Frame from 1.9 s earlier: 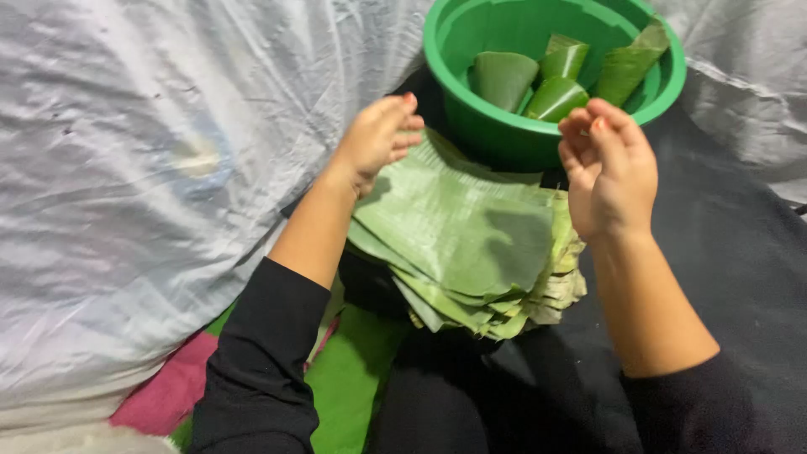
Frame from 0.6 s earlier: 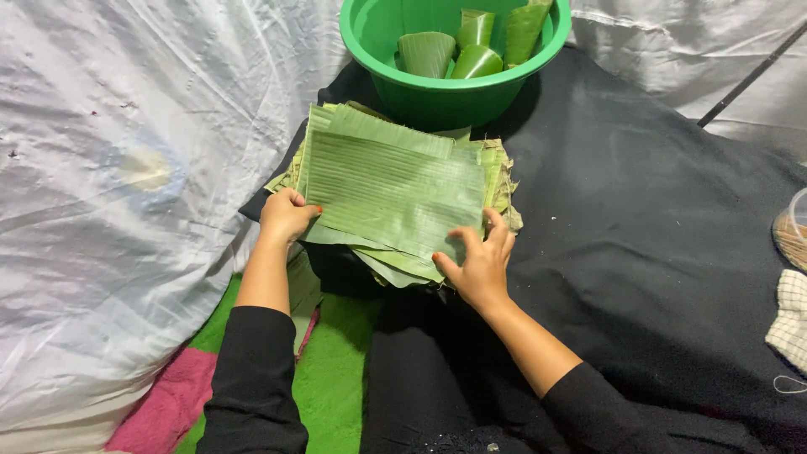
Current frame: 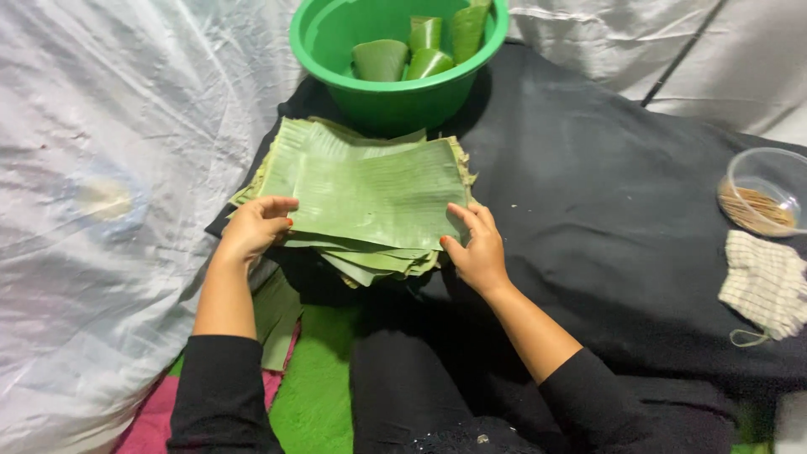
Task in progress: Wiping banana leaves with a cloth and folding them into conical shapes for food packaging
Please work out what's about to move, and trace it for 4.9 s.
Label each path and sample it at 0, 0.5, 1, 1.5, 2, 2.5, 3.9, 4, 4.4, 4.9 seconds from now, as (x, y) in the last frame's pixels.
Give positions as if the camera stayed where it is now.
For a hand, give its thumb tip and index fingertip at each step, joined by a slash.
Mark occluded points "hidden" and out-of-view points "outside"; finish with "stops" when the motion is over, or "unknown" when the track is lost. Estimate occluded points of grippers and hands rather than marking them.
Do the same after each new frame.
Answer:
rectangular banana leaf: (378, 195) (476, 186) (599, 214) (599, 233) (613, 235) (610, 237) (615, 238) (613, 237) (609, 239) (617, 239)
white checkered cloth: (764, 282) (764, 282) (764, 282) (764, 282) (764, 282) (767, 289) (577, 221) (595, 225) (679, 243) (572, 215)
left hand: (289, 226)/(296, 204) (370, 211)/(381, 183) (493, 227)/(506, 208) (510, 236)/(516, 233) (530, 224)/(533, 213) (528, 228)/(531, 216) (524, 227)/(533, 223) (522, 227)/(532, 222) (525, 226)/(528, 209) (525, 227)/(530, 210)
right hand: (440, 242)/(449, 207) (541, 251)/(560, 212) (659, 280)/(683, 247) (674, 287)/(687, 261) (689, 293)/(689, 270) (763, 288)/(780, 284) (558, 244)/(562, 217) (577, 246)/(584, 220) (670, 259)/(666, 239) (561, 233)/(561, 213)

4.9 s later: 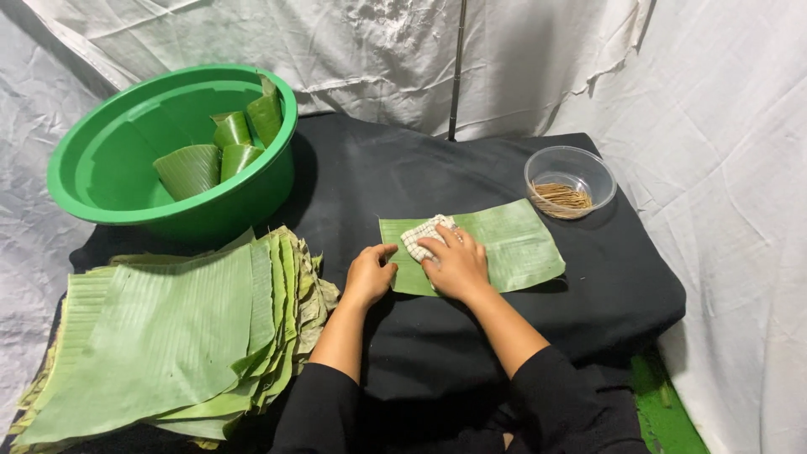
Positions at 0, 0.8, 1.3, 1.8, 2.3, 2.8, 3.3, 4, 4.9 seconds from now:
white checkered cloth: (431, 241) (474, 231) (473, 223) (499, 220) (447, 229) (509, 225) (461, 246) (489, 245) (475, 232)
right hand: (425, 263)/(420, 244) (457, 250)/(457, 228) (460, 242)/(460, 220) (477, 232)/(485, 212) (437, 252)/(434, 227) (488, 242)/(495, 218) (449, 272)/(449, 245) (471, 267)/(474, 242) (456, 252)/(461, 230)

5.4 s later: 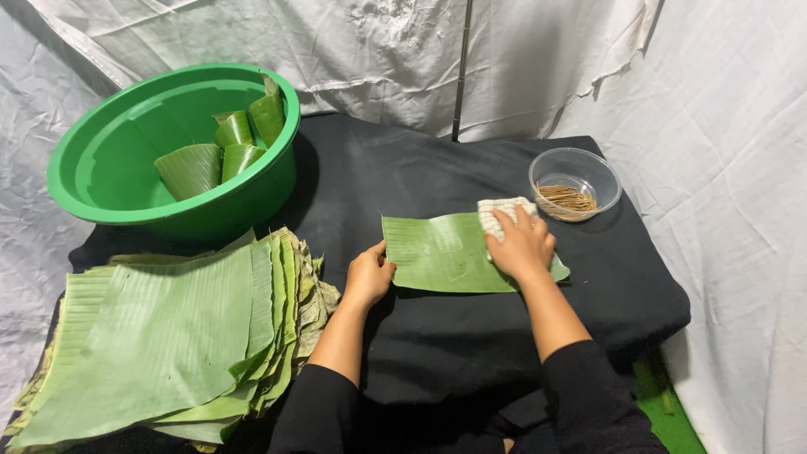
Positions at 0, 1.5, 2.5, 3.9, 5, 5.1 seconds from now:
white checkered cloth: (508, 221) (481, 261) (411, 255) (463, 236) (458, 254) (443, 253)
left hand: (396, 270)/(386, 245) (462, 270)/(451, 241) (452, 267)/(437, 248) (500, 251)/(491, 233) (491, 275)/(484, 252) (479, 273)/(470, 251)
right hand: (489, 236)/(495, 214) (555, 258)/(549, 250) (548, 260)/(541, 252) (551, 262)/(540, 260) stops

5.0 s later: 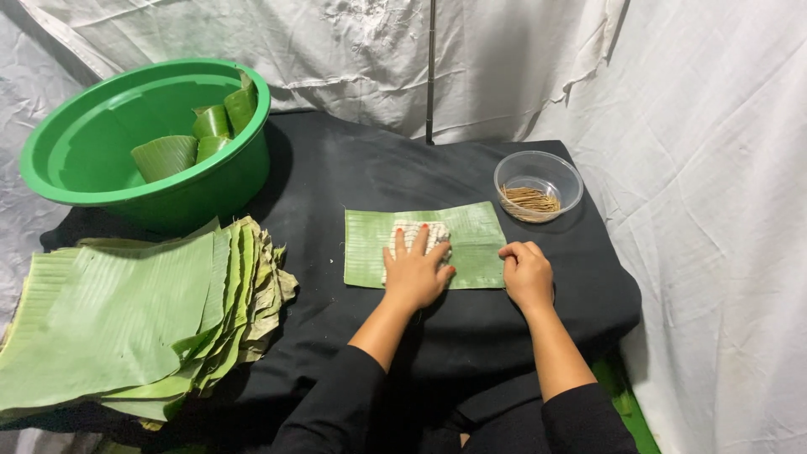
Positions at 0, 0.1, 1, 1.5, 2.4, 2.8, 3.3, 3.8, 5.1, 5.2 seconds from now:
rectangular banana leaf: (426, 248) (425, 249) (426, 248) (427, 247) (426, 245) (425, 248) (426, 247) (426, 246) (445, 243) (441, 243)
white checkered cloth: (420, 247) (406, 247) (423, 241) (377, 239) (372, 229) (379, 236) (405, 242) (362, 251) (285, 243) (277, 244)
left hand: (450, 268)/(446, 246) (439, 266)/(433, 245) (454, 262)/(448, 242) (415, 254)/(404, 235) (412, 245)/(399, 226) (424, 252)/(405, 229) (444, 267)/(436, 245) (402, 265)/(395, 245) (359, 258)/(349, 246) (369, 280)/(360, 252)
right hand: (511, 258)/(501, 258) (511, 258)/(501, 258) (512, 259)/(502, 258) (512, 258)/(502, 257) (511, 259)/(500, 258) (512, 258)/(500, 258) (511, 258)/(501, 259) (511, 255)/(502, 256) (528, 250)/(517, 251) (524, 251)/(518, 249)

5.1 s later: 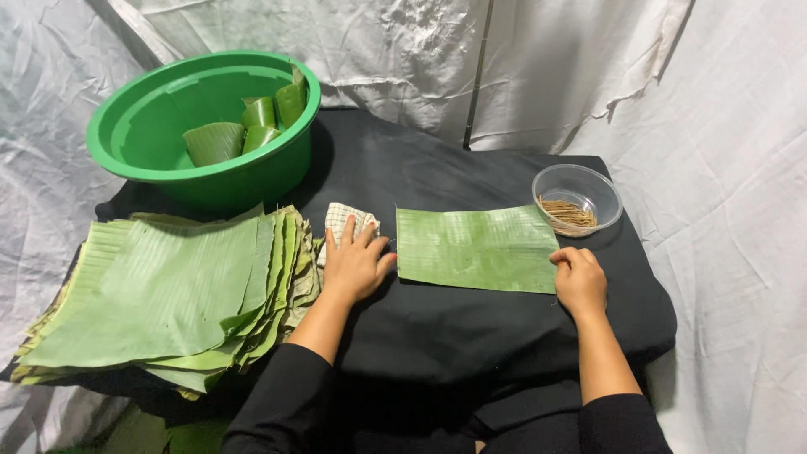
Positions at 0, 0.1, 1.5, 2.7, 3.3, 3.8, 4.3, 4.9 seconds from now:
rectangular banana leaf: (478, 248) (474, 248) (472, 242) (487, 233) (461, 236) (470, 241) stops
left hand: (396, 255)/(385, 243) (403, 278)/(396, 250) (388, 261)/(397, 256) (378, 204)/(384, 196) (387, 217)/(387, 212) (401, 250)/(399, 215) (403, 252)/(402, 238) (405, 255)/(402, 236)
right hand: (563, 263)/(552, 263) (559, 264)/(553, 261) (580, 242)/(591, 217) (595, 202)/(599, 205) (530, 241)/(547, 205) (533, 254)/(537, 224) (541, 249)/(530, 241) (544, 255)/(536, 245)

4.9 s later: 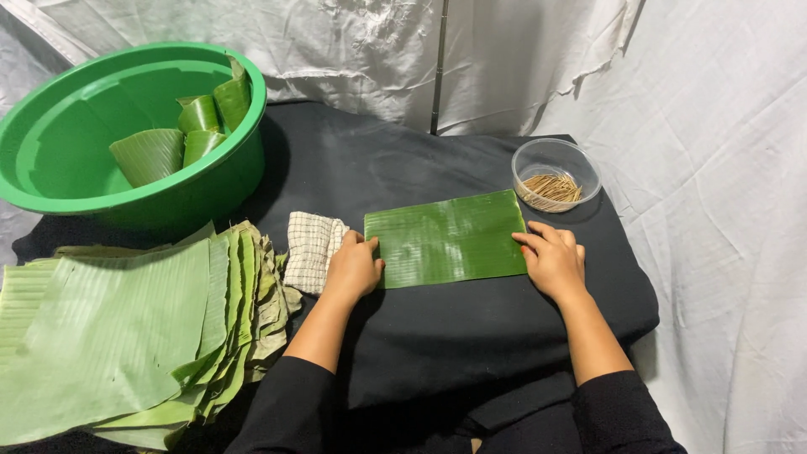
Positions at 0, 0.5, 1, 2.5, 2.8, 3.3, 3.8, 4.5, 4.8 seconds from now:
white checkered cloth: (315, 251) (315, 251) (313, 252) (467, 246) (447, 247) (398, 249) (457, 241) (418, 233) (388, 237)
left hand: (380, 263)/(375, 242) (379, 262)/(374, 239) (351, 260)/(327, 229) (475, 259)/(453, 229) (457, 258)/(435, 229) (415, 253)/(389, 230) (474, 250)/(444, 224) (439, 240)/(408, 218) (408, 241)/(378, 217)

